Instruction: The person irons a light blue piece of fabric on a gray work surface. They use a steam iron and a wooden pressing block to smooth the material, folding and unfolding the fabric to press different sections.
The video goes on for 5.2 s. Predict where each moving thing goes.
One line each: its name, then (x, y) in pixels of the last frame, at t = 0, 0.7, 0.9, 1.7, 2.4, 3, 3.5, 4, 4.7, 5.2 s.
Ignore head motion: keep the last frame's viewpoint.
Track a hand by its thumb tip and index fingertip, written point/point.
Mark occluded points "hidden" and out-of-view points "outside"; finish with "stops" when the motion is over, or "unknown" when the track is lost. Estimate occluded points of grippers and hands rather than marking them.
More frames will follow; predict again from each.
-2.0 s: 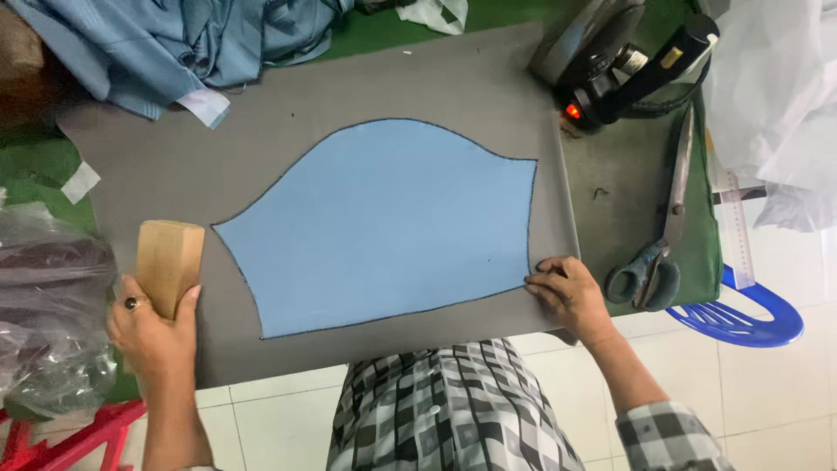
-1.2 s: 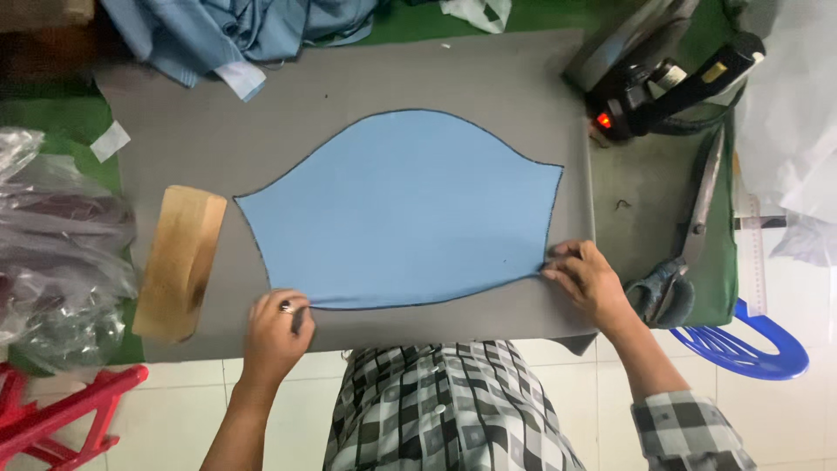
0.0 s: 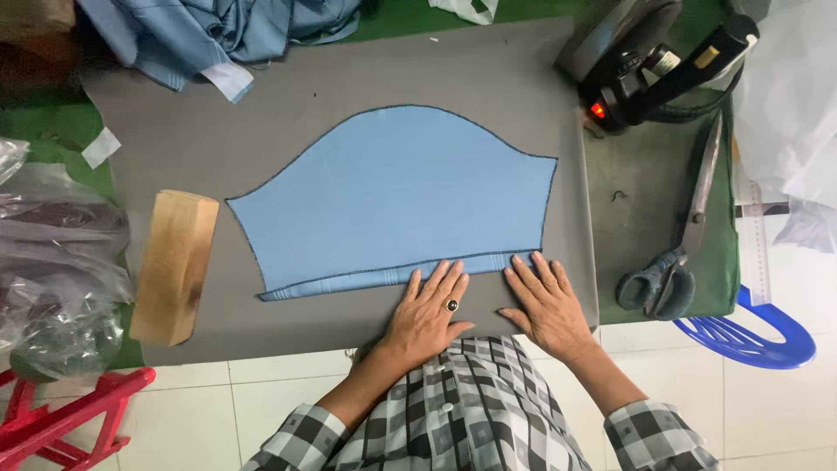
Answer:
large tailor's scissors: (681, 243) (681, 243) (681, 243) (681, 243) (685, 259) (428, 56) (430, 49) stops
left hand: (472, 326)/(466, 276) (493, 329)/(493, 275) (490, 328)/(493, 273) (500, 320)/(508, 267) (501, 316)/(506, 269) (499, 319)/(504, 263) (498, 321)/(505, 265) (491, 320)/(485, 283) (510, 310)/(495, 270) (522, 313)/(508, 265)
right hand: (501, 313)/(504, 271) (503, 309)/(507, 266) (504, 309)/(511, 266) (505, 309)/(525, 260) (680, 236)/(697, 235) (411, 65)/(389, 48) (533, 295)/(524, 266) (521, 311)/(519, 269) (520, 307)/(516, 269) (624, 159)/(692, 125)

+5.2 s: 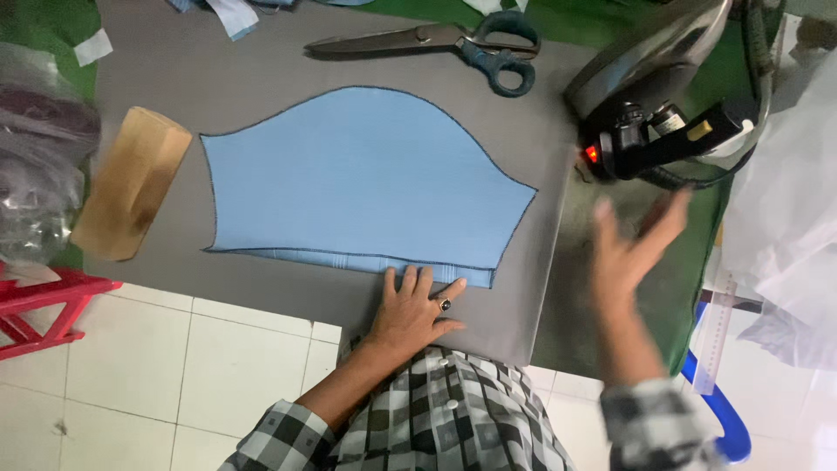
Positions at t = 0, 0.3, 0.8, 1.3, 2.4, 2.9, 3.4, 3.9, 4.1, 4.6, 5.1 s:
steam iron with black handle: (654, 102) (650, 114) (544, 308) (511, 291) (499, 293) (536, 325) (438, 286) (409, 276) (416, 277) (501, 316) (505, 325)
left hand: (463, 329)/(463, 280) (464, 327)/(465, 278) (462, 325)/(463, 278) (418, 331)/(410, 271) (350, 331)/(362, 270) (348, 330)/(361, 270) (349, 331)/(363, 271) (301, 314)/(314, 255) (298, 315)/(313, 256) stops
right hand: (605, 208)/(680, 194) (627, 126)/(639, 140) (517, 312)/(552, 319) (485, 327)/(525, 311) (475, 320)/(511, 305) (517, 329)/(546, 332) (399, 322)/(442, 301) (369, 312)/(414, 289) (379, 311)/(422, 290) (482, 314)/(513, 336) (477, 323)/(507, 318)

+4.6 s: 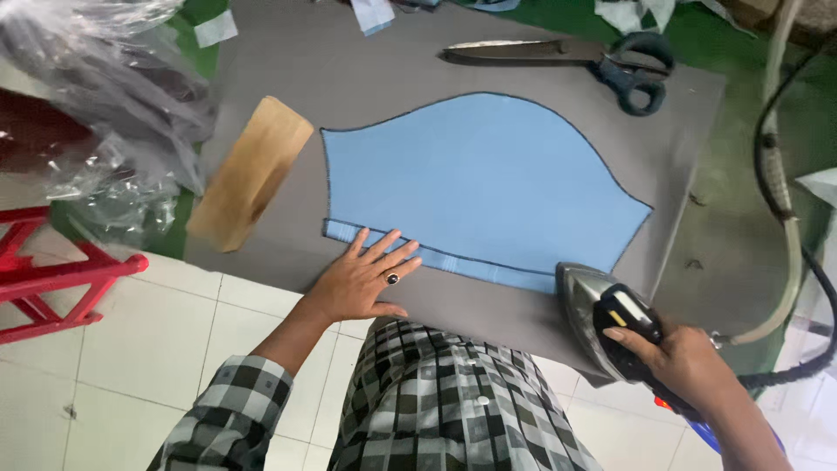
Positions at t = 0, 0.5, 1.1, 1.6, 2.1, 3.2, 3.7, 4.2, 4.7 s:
steam iron with black handle: (625, 334) (642, 344) (507, 287) (482, 280) (478, 283) (401, 256) (372, 242) (321, 234) (420, 264)
left hand: (407, 318)/(420, 260) (409, 319)/(423, 259) (401, 316)/(411, 254) (358, 302)/(367, 241) (348, 304)/(358, 244) (330, 292)/(324, 235) (323, 282)/(310, 238) (271, 287)/(265, 255) (372, 294)/(355, 235)
right hand: (611, 331)/(639, 354) (622, 341)/(639, 337) (468, 317)/(508, 302) (445, 300)/(484, 294) (443, 310)/(482, 303) (356, 281)/(402, 266) (322, 265)/(372, 252) (267, 253)/(314, 240) (364, 290)/(412, 267)

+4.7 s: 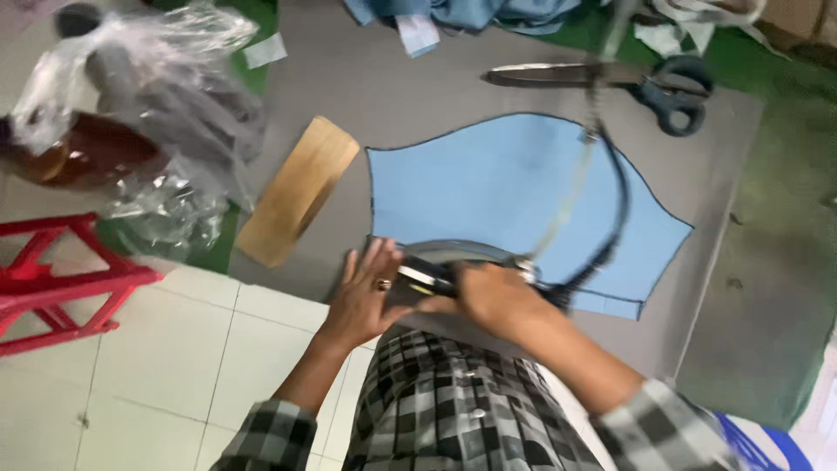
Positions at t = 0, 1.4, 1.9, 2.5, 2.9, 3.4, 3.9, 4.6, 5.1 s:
wooden pressing block: (298, 191) (298, 191) (300, 189) (380, 257) (373, 250) (289, 218) (297, 213) (418, 268) (469, 277)
steam iron with black handle: (471, 281) (403, 278) (442, 270) (564, 300) (565, 300) (533, 295) (409, 255) (631, 316) (702, 336)
left hand: (414, 310)/(399, 251) (320, 254)/(299, 225) (333, 192)/(284, 156) (403, 291)/(420, 255) (399, 283)/(412, 244) (324, 217)/(288, 176) (325, 210)/(290, 173) (437, 302)/(453, 269) (482, 312)/(508, 280)
right hand: (418, 308)/(460, 284) (375, 287)/(412, 279) (422, 278)/(427, 282) (520, 332)/(529, 312) (519, 331)/(526, 308) (501, 324)/(509, 299) (347, 269)/(380, 264) (560, 332)/(564, 318) (602, 341)/(608, 321)

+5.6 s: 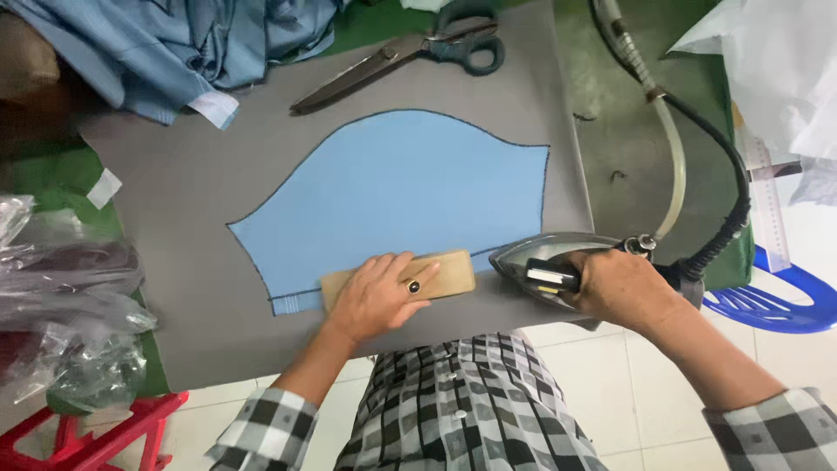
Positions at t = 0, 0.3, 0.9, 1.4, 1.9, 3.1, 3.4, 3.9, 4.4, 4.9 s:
light blue fabric sleeve piece: (400, 212) (400, 212) (400, 212) (400, 212) (400, 212) (391, 208) (380, 198) (382, 318) (406, 279) (407, 287)
wooden pressing block: (398, 283) (429, 279) (478, 261) (504, 254) (506, 252) (174, 309) stops
steam iron with black handle: (583, 272) (622, 278) (672, 281) (664, 13) (607, 46) (649, 21) stops
left hand: (429, 306)/(434, 268) (461, 303)/(472, 261) (507, 284)/(520, 243) (544, 274)/(551, 222) (539, 277)/(550, 218) (288, 296)/(291, 292) (240, 267)/(241, 257) (181, 306)/(172, 299) (258, 230)/(248, 220) (374, 254)/(353, 215)
right hand: (571, 297)/(578, 285) (600, 296)/(607, 284) (641, 288)/(649, 278) (644, 64)/(677, 45) (643, 55)/(638, 43) (506, 279)/(518, 250) (522, 246)/(518, 234) (576, 275)/(577, 276) (525, 215)/(547, 219) (454, 263)/(487, 211)

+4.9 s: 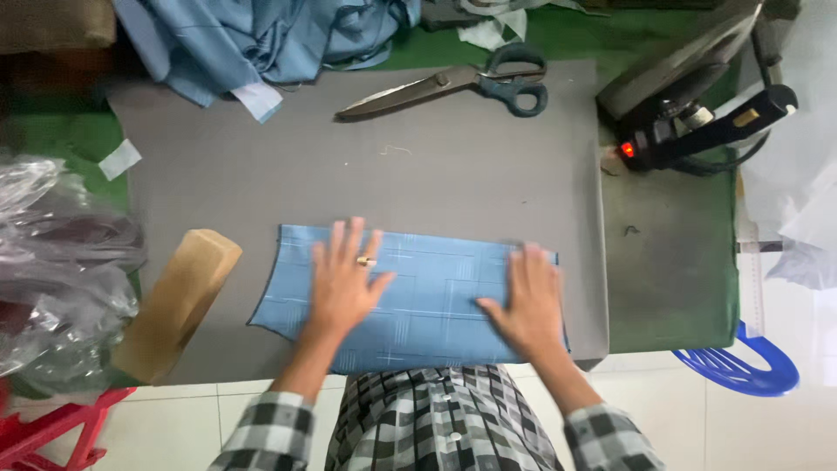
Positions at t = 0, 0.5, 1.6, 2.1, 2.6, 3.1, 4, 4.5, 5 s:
wooden pressing block: (177, 306) (177, 306) (177, 306) (177, 306) (177, 306) (177, 306) (313, 248) (337, 230) (441, 237)
steam iron with black handle: (691, 102) (691, 102) (334, 243) (315, 273) (285, 339) (363, 262) (492, 257) (556, 249) (611, 245)
left hand: (393, 274)/(379, 232) (351, 272)/(313, 230) (302, 292)/(267, 266) (307, 324)/(265, 306) (201, 371)/(147, 363) (320, 260)/(288, 229) (359, 274)/(354, 238) (379, 262)/(385, 227) (476, 268)/(498, 228)
right hand: (472, 295)/(508, 248) (658, 196)/(724, 191) (271, 253)/(320, 240) (244, 275)/(299, 259) (228, 388)/(273, 349) (304, 263)/(357, 245) (463, 279)/(485, 263) (538, 263)/(547, 249) (593, 237)/(601, 218)

